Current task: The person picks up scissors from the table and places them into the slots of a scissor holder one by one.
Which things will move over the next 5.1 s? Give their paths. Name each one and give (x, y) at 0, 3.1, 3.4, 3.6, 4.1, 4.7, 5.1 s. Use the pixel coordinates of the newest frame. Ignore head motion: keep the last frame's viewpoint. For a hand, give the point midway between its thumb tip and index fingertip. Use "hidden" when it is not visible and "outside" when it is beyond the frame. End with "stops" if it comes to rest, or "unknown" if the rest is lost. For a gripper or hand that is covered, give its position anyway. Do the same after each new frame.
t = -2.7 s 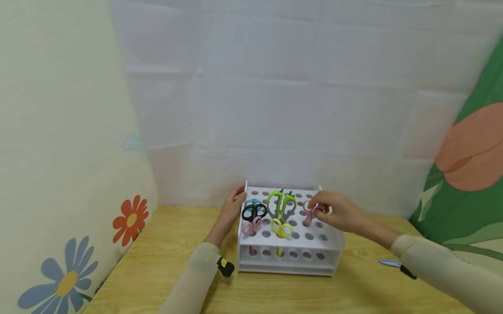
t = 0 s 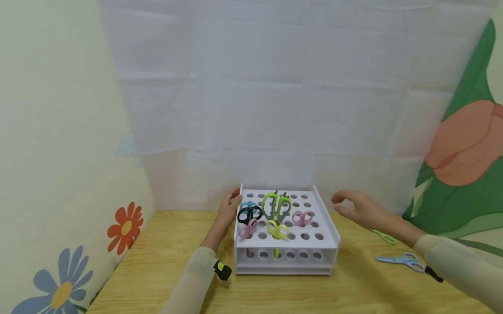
pale green scissors: (383, 235) (377, 232) (376, 232) (373, 231) (367, 226) (366, 222) (368, 221)
right hand: (324, 206) (377, 234) (374, 235) (370, 232) (362, 225) (361, 219) (362, 217)

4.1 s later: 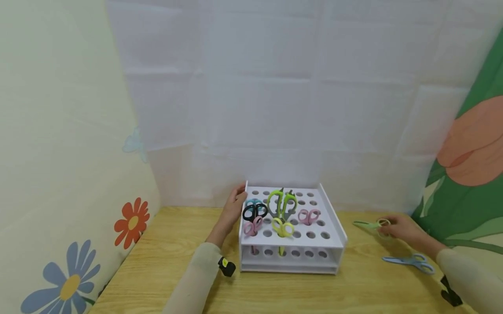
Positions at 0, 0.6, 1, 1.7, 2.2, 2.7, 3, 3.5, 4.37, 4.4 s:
pale green scissors: (374, 226) (373, 222) (375, 221) (367, 196) (358, 186) (348, 191) (340, 198) (329, 215) (316, 223) (316, 223)
right hand: (369, 224) (368, 219) (369, 216) (362, 191) (354, 180) (343, 184) (334, 191) (321, 206) (304, 219) (303, 219)

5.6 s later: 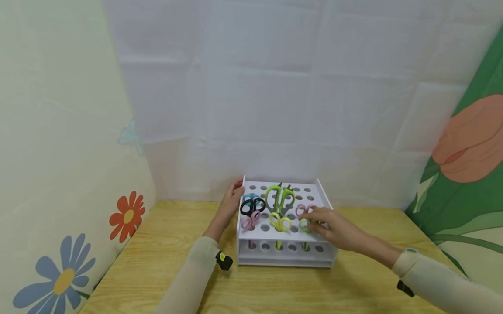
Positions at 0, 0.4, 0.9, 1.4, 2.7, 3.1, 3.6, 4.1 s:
light blue scissors: (411, 250) (411, 250) (411, 250) (411, 250) (401, 254) (402, 254) (405, 255) (411, 258)
right hand: (295, 223) (296, 225) (317, 213) (352, 216) (385, 250) (384, 252) (391, 257) (402, 265)

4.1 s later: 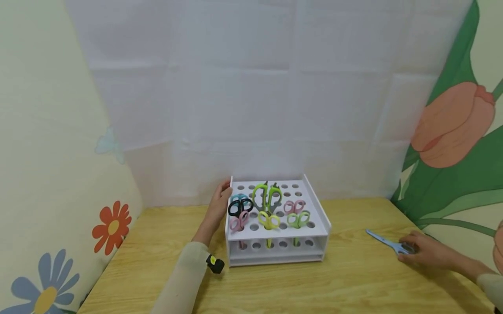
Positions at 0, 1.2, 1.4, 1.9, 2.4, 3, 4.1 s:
light blue scissors: (394, 245) (392, 242) (391, 242) (391, 233) (392, 228) (380, 214) (342, 182)
right hand: (390, 252) (389, 242) (389, 241) (389, 235) (391, 224) (380, 207) (342, 174)

